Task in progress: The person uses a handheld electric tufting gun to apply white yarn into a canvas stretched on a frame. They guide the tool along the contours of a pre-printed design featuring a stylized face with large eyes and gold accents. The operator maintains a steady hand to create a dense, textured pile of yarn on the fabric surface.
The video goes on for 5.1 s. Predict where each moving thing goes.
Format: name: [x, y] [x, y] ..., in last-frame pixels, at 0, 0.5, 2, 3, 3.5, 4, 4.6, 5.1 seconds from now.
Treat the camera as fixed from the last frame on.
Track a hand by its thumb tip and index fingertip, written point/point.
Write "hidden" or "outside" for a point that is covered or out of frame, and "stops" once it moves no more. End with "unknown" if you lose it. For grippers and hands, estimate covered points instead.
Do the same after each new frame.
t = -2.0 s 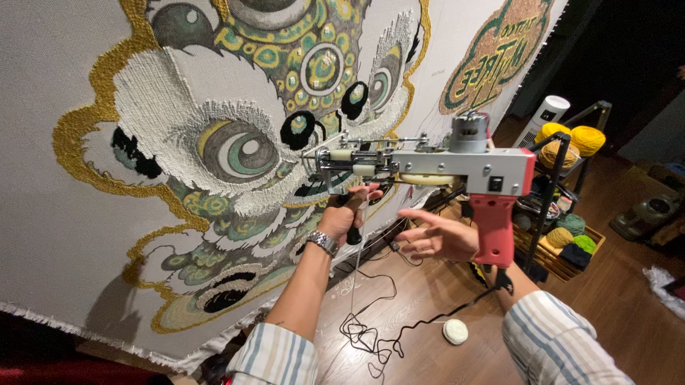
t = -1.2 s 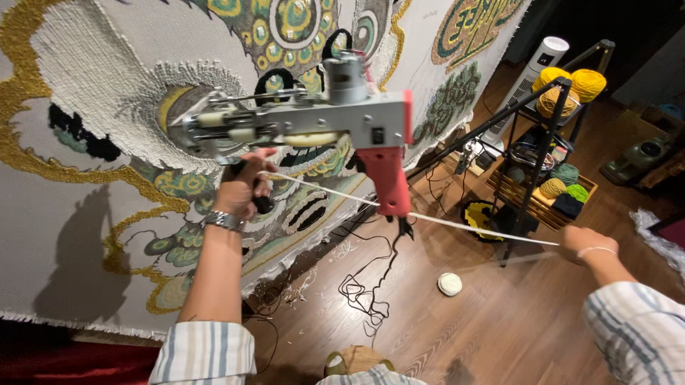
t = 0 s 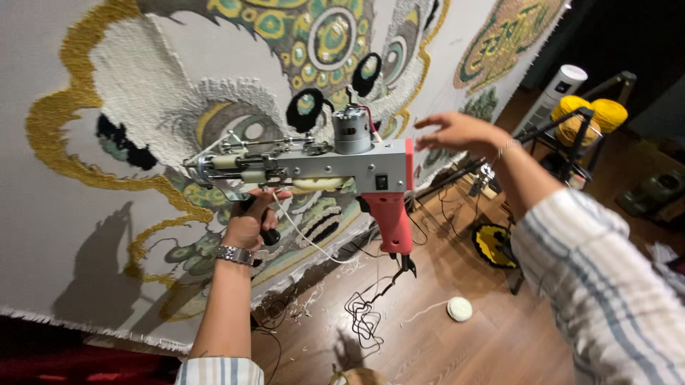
tufting gun with red handle: [334, 168] [350, 152] [359, 139] [349, 136] [349, 136] [348, 136] [353, 140] [348, 139]
white yarn strand: [310, 242] [285, 242] [271, 245] [265, 250] [266, 249] [264, 250] [266, 253] [265, 256]
left hand: [267, 190]/[273, 194] [271, 184]/[283, 185] [272, 166]/[272, 166] [263, 165]/[270, 168] stops
right hand: [421, 133]/[413, 126] [385, 175]/[367, 188] [372, 173]/[368, 178] [359, 168]/[354, 179] [359, 168]/[360, 171] [354, 169]/[354, 173] [359, 173]/[354, 184] [352, 171]/[348, 184]

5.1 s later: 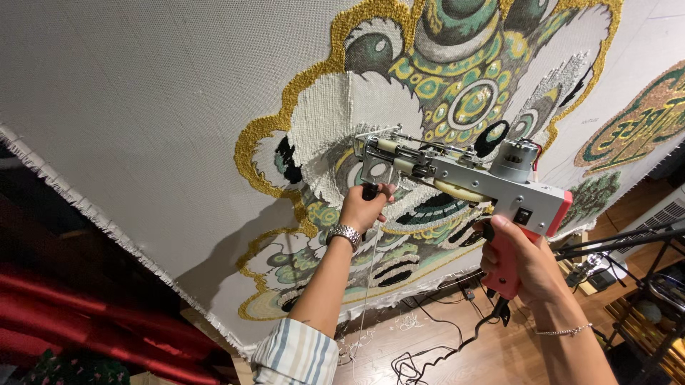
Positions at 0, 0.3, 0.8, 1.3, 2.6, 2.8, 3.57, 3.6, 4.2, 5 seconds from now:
tufting gun with red handle: [488, 186] [486, 181] [479, 176] [458, 175] [416, 179] [418, 179] [418, 177] stops
white yarn strand: [370, 273] [369, 272] [366, 270] [365, 266] [356, 249] [357, 246] [357, 242] [357, 241] [367, 241] [366, 235]
left hand: [389, 189]/[392, 192] [388, 186]/[388, 191] [380, 186]/[385, 190] [381, 175]/[376, 181] [357, 158]/[351, 174] [357, 157]/[353, 172] [359, 156]/[348, 169] [359, 155]/[351, 169] [355, 150]/[348, 161] [357, 145]/[354, 160]
right hand: [496, 218]/[482, 229] [493, 213]/[480, 223] [488, 210]/[475, 221] [459, 210]/[458, 214] [413, 210]/[421, 223] [413, 211]/[420, 225] [421, 207]/[428, 232] [420, 206]/[428, 232] [417, 210]/[425, 230] [418, 203]/[421, 225]

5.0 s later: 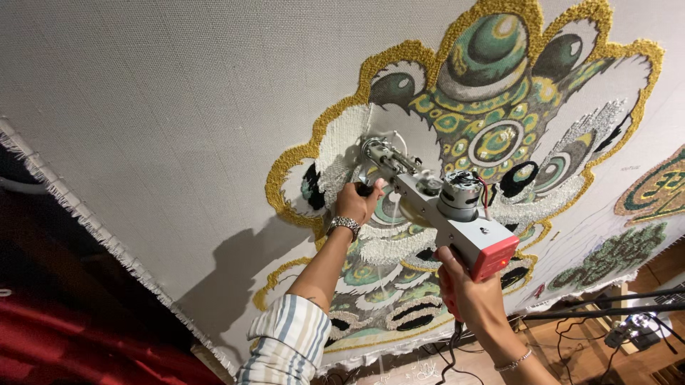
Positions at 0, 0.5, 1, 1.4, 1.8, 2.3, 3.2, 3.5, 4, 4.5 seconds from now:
tufting gun with red handle: [441, 217] [444, 213] [451, 206] [455, 200] [459, 194] [468, 184] [484, 173] [510, 168] [559, 175] [574, 194]
white yarn strand: [385, 276] [386, 273] [390, 273] [408, 272] [415, 272] [434, 268] [413, 212] [444, 262] [430, 281] [436, 296]
left hand: [382, 185]/[379, 199] [383, 179]/[378, 196] [385, 176]/[375, 192] [385, 170]/[377, 187] [386, 167]/[380, 185] [390, 162]/[384, 180] [399, 153]/[391, 168] [416, 162]/[420, 159] [447, 180]/[441, 175] [451, 190]/[453, 193]
right hand: [443, 250]/[445, 273] [447, 244]/[442, 258] [455, 238]/[445, 251] [461, 232]/[443, 245] [467, 230]/[450, 244] [476, 221]/[456, 237] [501, 211]/[465, 223] [546, 207]/[490, 214] [622, 222]/[537, 224] [646, 244]/[545, 242]

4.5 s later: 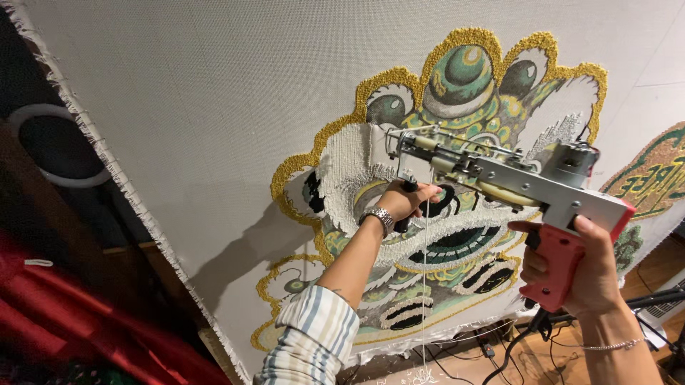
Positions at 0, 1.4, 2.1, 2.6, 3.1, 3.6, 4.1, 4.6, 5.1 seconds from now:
tufting gun with red handle: [533, 186] [508, 185] [503, 190] [515, 196] [509, 191] [492, 185] [468, 186] [463, 181] [469, 177]
white yarn strand: [425, 280] [409, 285] [411, 282] [417, 287] [411, 286] [410, 278] [402, 269] [406, 269] [433, 264]
left hand: [436, 187]/[438, 191] [419, 200]/[414, 208] [419, 193]/[416, 201] [423, 201]/[423, 207] [419, 197]/[415, 205] [414, 189]/[412, 196] [403, 181]/[399, 189] [399, 174]/[391, 190] [399, 166]/[393, 184]
right hand: [582, 218]/[511, 226] [540, 206]/[488, 220] [537, 214]/[485, 224] [555, 223]/[496, 232] [545, 215]/[489, 226] [516, 208]/[474, 218] [481, 210]/[458, 221] [475, 204]/[458, 221] [481, 200]/[458, 219]

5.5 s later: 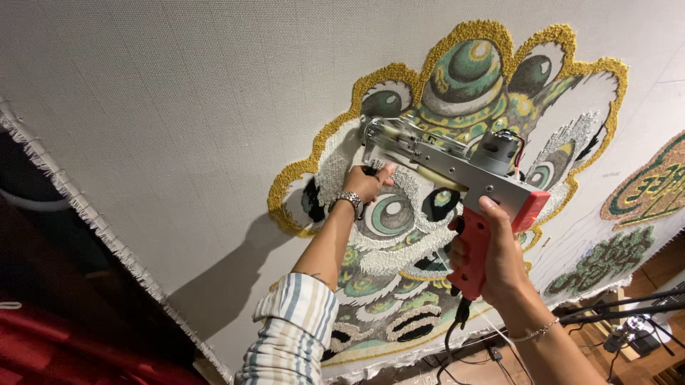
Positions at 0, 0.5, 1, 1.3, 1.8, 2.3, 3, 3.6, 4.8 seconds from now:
tufting gun with red handle: [471, 176] [471, 174] [483, 174] [514, 172] [565, 186] [582, 227] [676, 275] outside outside
white yarn strand: [444, 262] [428, 272] [440, 271] [432, 276] [451, 291] [454, 311] [538, 326] [567, 338] [579, 341]
left hand: [392, 168]/[387, 185] [392, 166]/[386, 186] [401, 168]/[396, 172] [426, 177]/[426, 176] [451, 190]/[450, 193] [454, 230]/[425, 213] outside outside outside
right hand: [485, 203]/[458, 225] [487, 201]/[460, 223] [503, 201]/[459, 217] [556, 200]/[493, 215] [629, 219]/[537, 230] [654, 255]/[556, 267] outside/[671, 322] outside/[673, 327] outside

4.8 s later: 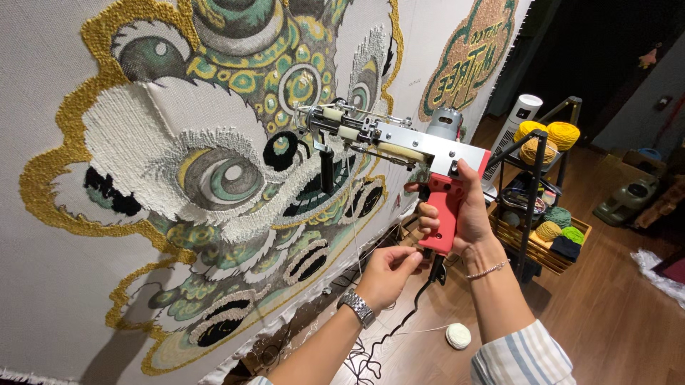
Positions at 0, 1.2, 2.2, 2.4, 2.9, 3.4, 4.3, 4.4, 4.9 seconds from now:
tufting gun with red handle: [426, 147] [426, 153] [428, 168] [418, 174] [404, 182] [405, 183] [393, 199] [393, 189] [350, 200]
white yarn strand: [355, 225] [359, 232] [355, 260] [344, 268] [333, 275] [332, 278] [341, 288] [344, 290] [437, 266]
left hand: [419, 258]/[425, 257] [429, 266]/[431, 269] [339, 204]/[311, 195] [333, 198]/[316, 183] [328, 205]/[331, 209] [327, 214]/[329, 216] [331, 220]/[338, 216] [333, 215]/[342, 211] [300, 218]/[302, 220]
right hand: [466, 161]/[420, 186] [467, 167]/[413, 194] [474, 183]/[421, 207] [464, 189]/[408, 214] [453, 193]/[406, 215] [452, 194]/[422, 214] [446, 230]/[400, 229] [405, 245]/[381, 236] [468, 285]/[476, 280]

